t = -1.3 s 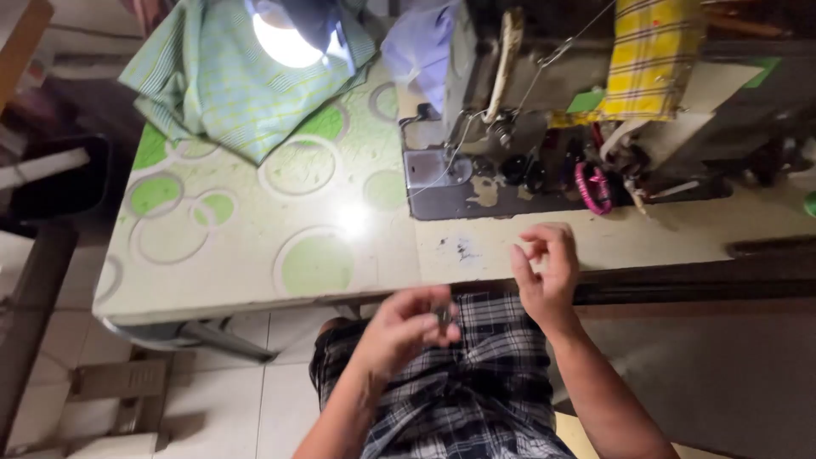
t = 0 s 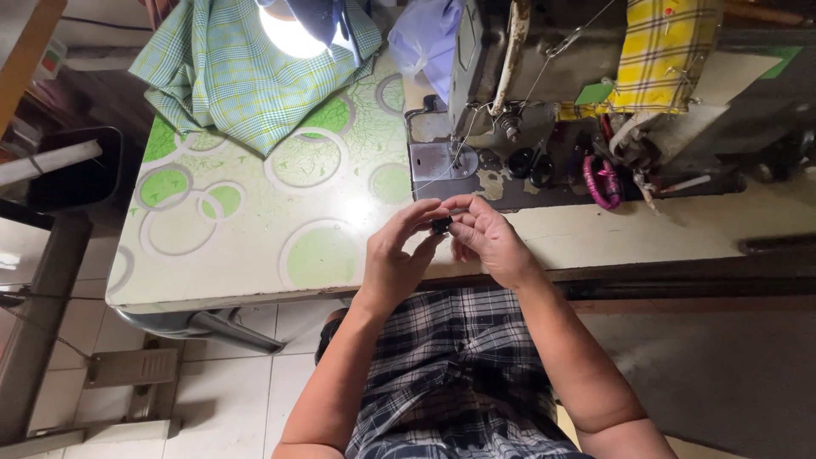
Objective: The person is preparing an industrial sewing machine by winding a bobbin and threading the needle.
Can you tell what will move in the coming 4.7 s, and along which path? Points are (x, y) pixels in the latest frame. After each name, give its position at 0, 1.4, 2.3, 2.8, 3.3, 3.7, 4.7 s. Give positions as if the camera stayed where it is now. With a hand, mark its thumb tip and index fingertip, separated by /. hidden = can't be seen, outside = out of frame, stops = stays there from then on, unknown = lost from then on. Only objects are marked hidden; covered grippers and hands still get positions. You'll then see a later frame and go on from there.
metal bobbin case: (437, 226) hidden hidden (337, 233) stops
bobbin with green thread: (444, 224) (492, 214) (638, 165) (612, 201) (579, 208) (584, 200) (546, 231)
left hand: (442, 233)/(438, 195) (470, 272)/(480, 262) (403, 311)/(410, 304) (424, 240)/(427, 208) (557, 235)/(561, 236) (535, 259)/(536, 261) (523, 247)/(532, 244)
right hand: (449, 225)/(443, 207) (486, 224)/(495, 207) (631, 173)/(646, 164) (605, 209)/(619, 187) (566, 218)/(584, 199) (575, 207)/(588, 186) (541, 242)/(549, 221)

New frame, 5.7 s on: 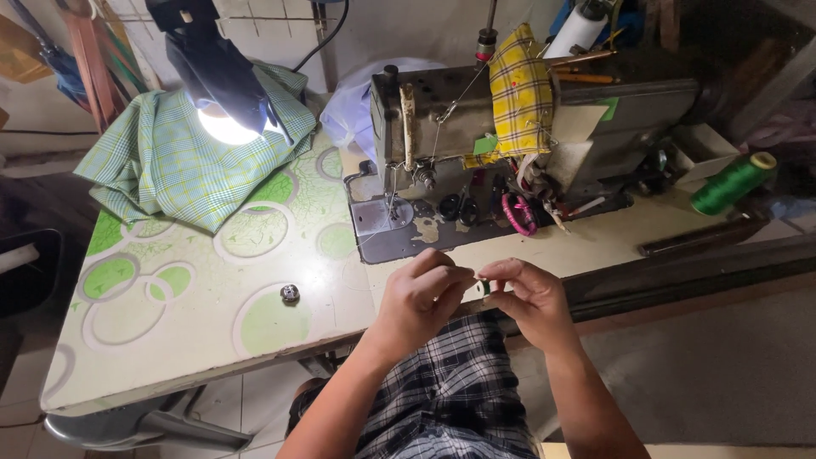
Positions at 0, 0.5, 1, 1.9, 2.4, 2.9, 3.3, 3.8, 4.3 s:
bobbin with green thread: (485, 287) (480, 274) (475, 293) (476, 292) (414, 299) (376, 306) (372, 309) stops
bobbin with pink thread: (483, 57) (483, 57) (483, 57) (483, 57) (483, 57) (483, 57) (490, 47) (498, 36) hidden
stacked bobbins with dark thread: (486, 42) (486, 42) (486, 42) (486, 42) (486, 42) (486, 42) (491, 29) (498, 14) hidden
left hand: (466, 275)/(472, 280) (470, 287)/(475, 288) (464, 281)/(468, 289) (476, 306)/(469, 275) (419, 310)/(422, 292) (384, 317)/(381, 299) (382, 318)/(378, 300) (382, 318)/(378, 300) (374, 314)/(373, 295)
right hand: (483, 295)/(482, 275) (479, 281)/(481, 263) (473, 302)/(473, 281) (482, 300)/(478, 283) (471, 282)/(471, 253) (494, 18)/outside (491, 70)/(493, 43) (510, 47)/(502, 37) unknown

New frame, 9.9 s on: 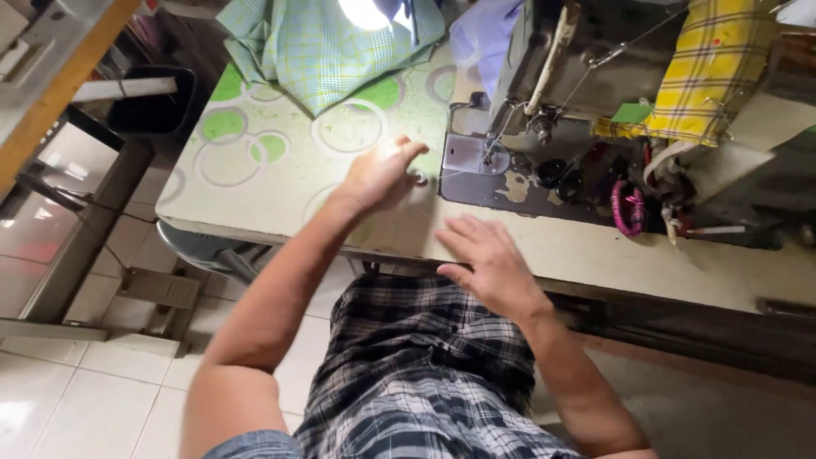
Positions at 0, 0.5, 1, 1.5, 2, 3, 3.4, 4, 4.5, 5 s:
bobbin with pink thread: (420, 179) (425, 188) (440, 218) (441, 215) (439, 220) (403, 201) (310, 175) (380, 159) (420, 151) (420, 151)
left hand: (414, 183)/(425, 154) (431, 201)/(432, 177) (445, 229)/(440, 197) (445, 227)/(443, 205) (445, 232)/(444, 210) (405, 209)/(402, 195) (314, 184)/(306, 172) (399, 168)/(404, 157) (489, 219)/(499, 181) (503, 242)/(503, 242)
right hand: (436, 268)/(439, 233) (466, 247)/(479, 210) (440, 222)/(443, 217) (490, 205)/(490, 208) (548, 212)/(547, 211) (543, 226)/(536, 231) (540, 228)/(537, 235) (533, 223)/(528, 229) (541, 221)/(534, 218) (532, 228)/(526, 226)

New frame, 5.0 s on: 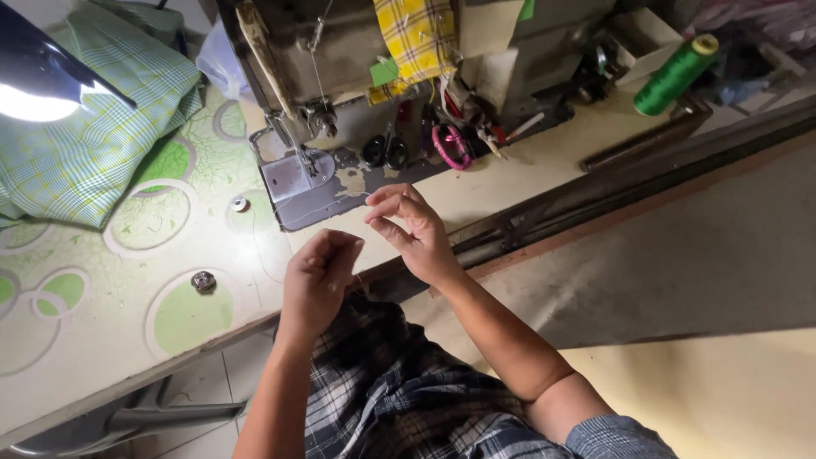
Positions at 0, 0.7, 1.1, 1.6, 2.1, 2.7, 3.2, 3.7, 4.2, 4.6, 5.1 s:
small lavender fabric scrap: hidden hidden hidden hidden hidden hidden hidden hidden hidden (405, 129) (346, 237)
left hand: (360, 246)/(361, 245) (277, 238)/(275, 240) (283, 234)/(284, 235) (283, 234)/(284, 237) (288, 241)/(290, 247) (304, 252)/(304, 256) (306, 249)/(304, 252) (309, 250)/(305, 254) (312, 243)/(307, 246) (315, 252)/(312, 254) (329, 266)/(284, 232)
right hand: (372, 221)/(367, 221) (380, 301)/(373, 280) (345, 280)/(352, 258) (340, 292)/(343, 272) (399, 342)/(402, 318) (401, 91)/(407, 73) (309, 53)/(315, 38) (332, 61)/(340, 54) (335, 63)/(345, 63) (403, 132)/(398, 125) (357, 233)/(345, 231)

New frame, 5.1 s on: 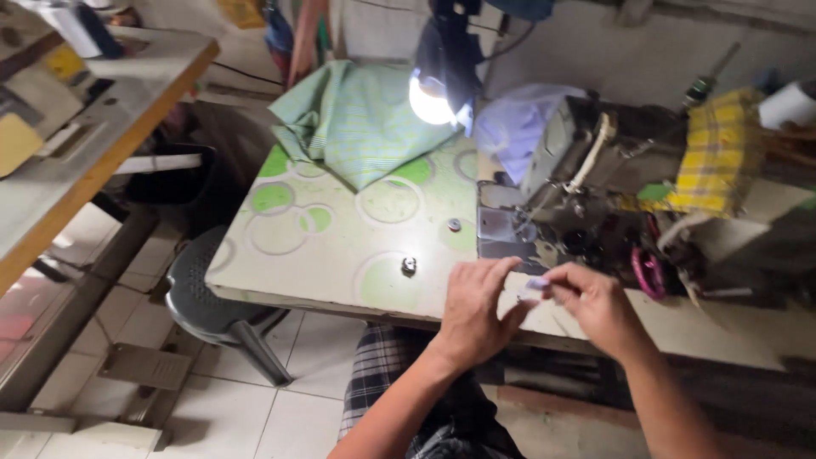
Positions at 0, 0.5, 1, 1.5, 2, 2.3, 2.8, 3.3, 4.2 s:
small lavender fabric scrap: (534, 288) (488, 297) (478, 298) (488, 292) (503, 280) (497, 280) (484, 270) (539, 255) (542, 274)
left hand: (535, 301)/(520, 257) (476, 291)/(476, 300) (476, 299)/(469, 295) (490, 295)/(479, 267) (491, 291)/(494, 284) (484, 283)/(483, 283) (480, 272)/(481, 274) (522, 275)/(539, 256) (490, 270)/(496, 275)
right hand: (545, 290)/(537, 283) (494, 305)/(488, 301) (490, 305)/(484, 300) (501, 293)/(498, 283) (506, 286)/(497, 262) (502, 281)/(496, 274) (492, 271)/(486, 269) (539, 259)/(539, 255) (545, 278)/(548, 274)

